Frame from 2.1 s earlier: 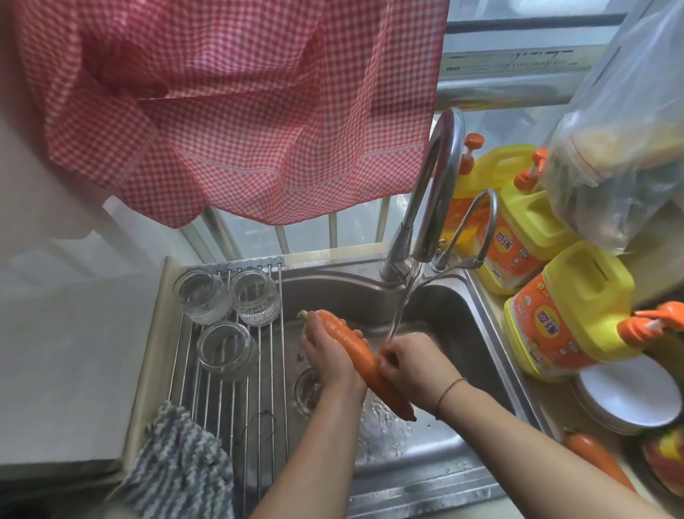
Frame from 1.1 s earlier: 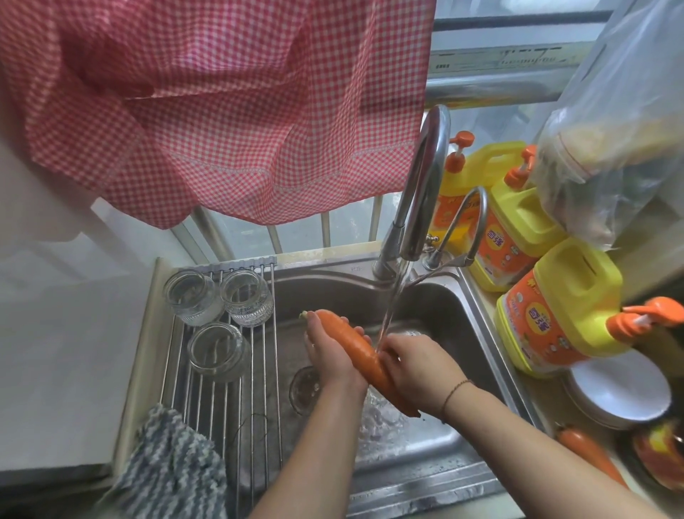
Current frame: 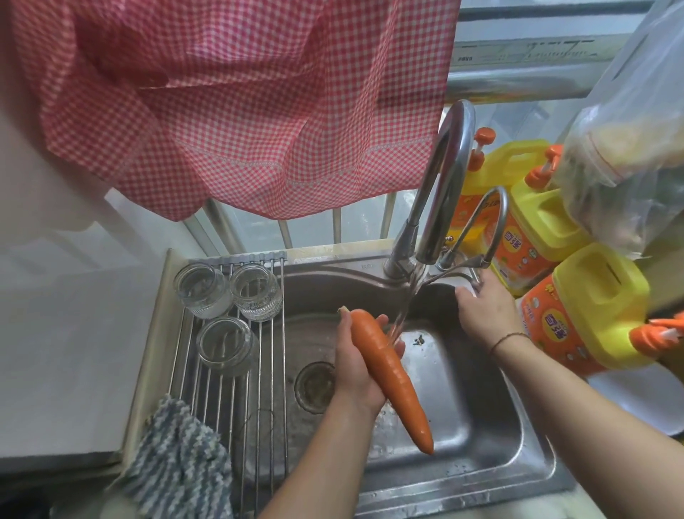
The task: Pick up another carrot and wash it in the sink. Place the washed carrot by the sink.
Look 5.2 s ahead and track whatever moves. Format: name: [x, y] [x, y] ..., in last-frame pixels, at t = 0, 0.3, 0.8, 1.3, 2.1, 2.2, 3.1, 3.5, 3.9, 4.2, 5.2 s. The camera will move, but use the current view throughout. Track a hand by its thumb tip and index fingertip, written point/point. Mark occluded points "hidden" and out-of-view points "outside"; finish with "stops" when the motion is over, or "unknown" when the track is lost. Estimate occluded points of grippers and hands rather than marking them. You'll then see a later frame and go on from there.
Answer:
thick orange carrot: [390, 375] [393, 386] [400, 368] [413, 390] [397, 386] [404, 384] [469, 424] outside outside outside outside
left hand: [351, 306]/[385, 317] [360, 313]/[393, 331] [364, 310]/[383, 318] [357, 320]/[395, 330] [345, 313]/[386, 325] [358, 307]/[377, 317] [442, 390]/[413, 358] [621, 495]/[569, 428] outside/[586, 449] [618, 512]/[572, 432] [468, 484]/[419, 419]
right hand: [461, 287]/[472, 276] [463, 285]/[469, 271] [402, 377]/[397, 400] [406, 405]/[407, 410] [394, 401]/[398, 393] [395, 403]/[405, 378] [460, 447]/[473, 420] outside outside outside [486, 476]/[484, 415]

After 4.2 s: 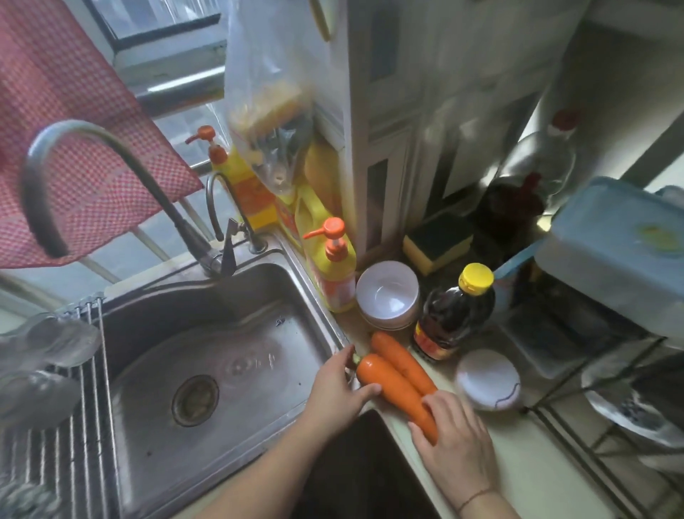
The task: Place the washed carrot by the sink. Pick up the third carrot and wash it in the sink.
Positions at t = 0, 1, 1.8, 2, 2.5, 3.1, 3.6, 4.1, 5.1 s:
thick orange carrot: [400, 394] [395, 364] stops
slender carrot with dark spots: hidden hidden hidden hidden hidden outside [73, 483] [121, 348] [162, 336]
left hand: [381, 384]/[354, 340] [201, 415]/[170, 383] unknown
right hand: [413, 427]/[422, 405] [225, 402]/[224, 356] unknown

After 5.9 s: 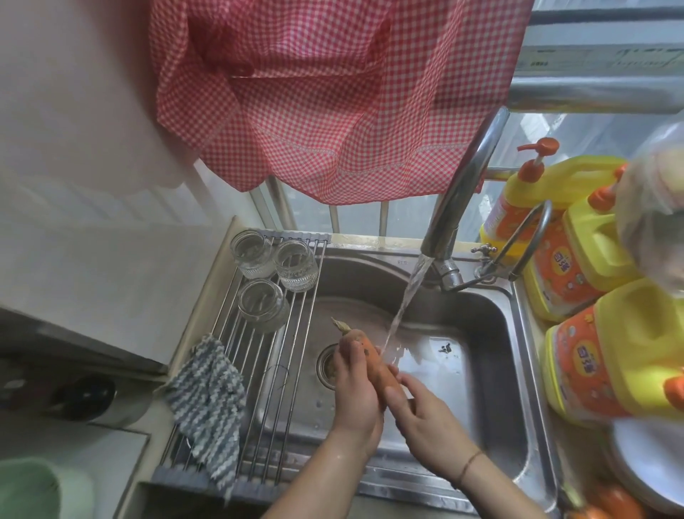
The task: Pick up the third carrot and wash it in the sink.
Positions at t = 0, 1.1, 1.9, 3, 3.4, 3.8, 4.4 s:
slender carrot with dark spots: [383, 377] [392, 389] [402, 367] [413, 372] [402, 363] [413, 367] [405, 360]
left hand: [359, 342]/[365, 336] [376, 362]/[364, 345] [394, 315]/[384, 325] [417, 331]/[407, 322] [374, 293]/[398, 324] [416, 350]/[408, 322] [408, 325]/[397, 320]
right hand: [384, 387]/[381, 373] [388, 405]/[388, 381] [392, 381]/[407, 401] [398, 401]/[411, 391] [402, 384]/[389, 352] [402, 401]/[413, 387] [396, 378]/[392, 381]

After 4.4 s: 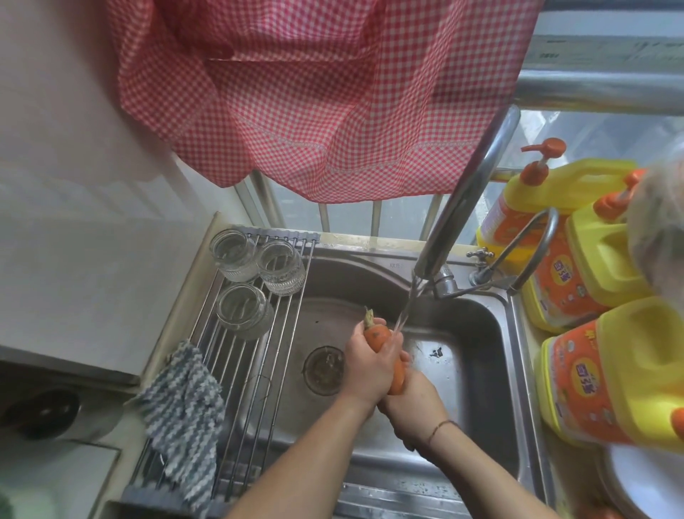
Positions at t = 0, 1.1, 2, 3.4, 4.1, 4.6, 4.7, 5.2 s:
left hand: [398, 337]/[387, 331] [388, 349]/[386, 335] [392, 370]/[386, 342] [370, 338]/[380, 341] [398, 352]/[383, 334] [384, 358]/[388, 336] [380, 353]/[383, 335] [381, 353]/[389, 335]
right hand: [385, 394]/[380, 399] [390, 403]/[379, 381] [388, 404]/[379, 387] [388, 406]/[378, 356] [387, 415]/[382, 395] [383, 414]/[382, 402] [382, 413]/[379, 399] [385, 419]/[387, 407]

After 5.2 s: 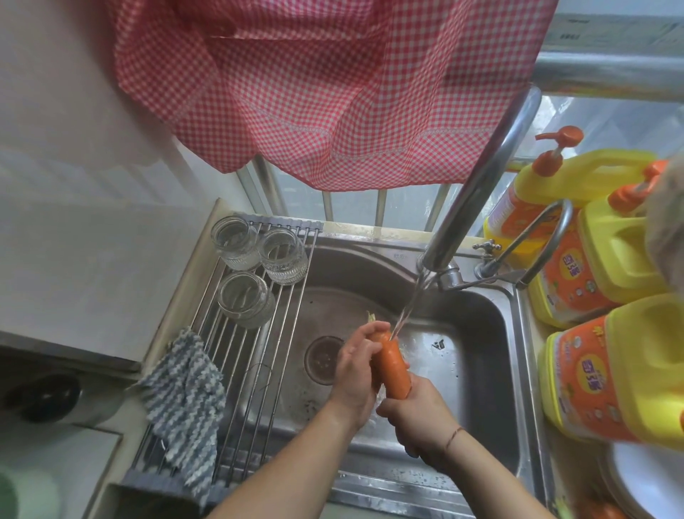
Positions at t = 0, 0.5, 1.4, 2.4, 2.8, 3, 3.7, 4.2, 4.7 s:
slender carrot with dark spots: [397, 379] [396, 380] [396, 372] [400, 374] [391, 376] [397, 377] [392, 348] [381, 335] [376, 338]
left hand: [383, 345]/[391, 327] [391, 346]/[395, 328] [372, 324]/[380, 327] [378, 335]/[381, 322] [373, 323]/[369, 310] [389, 330]/[356, 306] [362, 305]/[395, 329] [371, 304]/[391, 327] [358, 304]/[382, 328]
right hand: [386, 411]/[388, 398] [387, 410]/[388, 400] [409, 384]/[404, 364] [395, 389]/[400, 381] [390, 382]/[402, 371] [396, 383]/[405, 373] [383, 371]/[380, 344] [391, 368]/[383, 377] [377, 339]/[372, 374]

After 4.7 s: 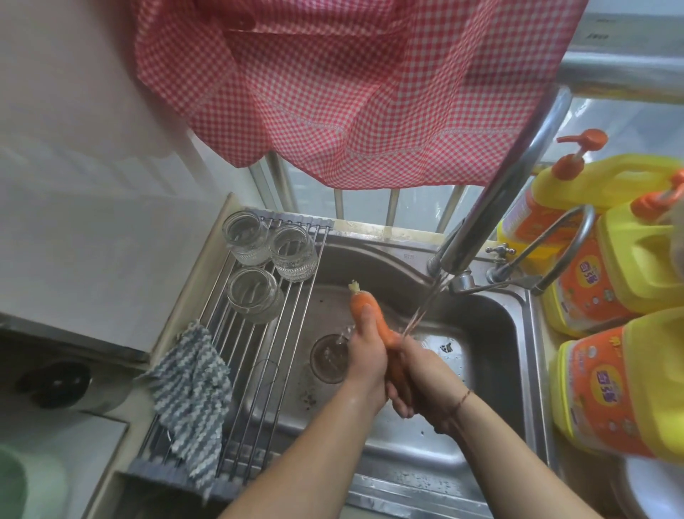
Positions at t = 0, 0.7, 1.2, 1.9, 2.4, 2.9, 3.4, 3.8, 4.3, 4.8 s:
slender carrot with dark spots: [385, 339] [388, 336] [389, 333] [390, 328] [378, 325] [370, 330] [365, 329] [374, 319] stops
left hand: [368, 303]/[390, 329] [375, 297]/[395, 327] [368, 299]/[395, 326] [376, 303]/[393, 319] [357, 296]/[370, 306] [365, 302]/[353, 311] [359, 296]/[349, 309] [368, 284]/[364, 297] [366, 286]/[356, 299] [372, 288]/[358, 298]
right hand: [386, 340]/[380, 375] [390, 341]/[376, 370] [396, 357]/[385, 365] [391, 357]/[382, 343] [399, 360]/[403, 383] [390, 356]/[390, 345] [397, 349]/[389, 366] [403, 347]/[393, 353] [397, 348]/[401, 353] [395, 354]/[404, 349]

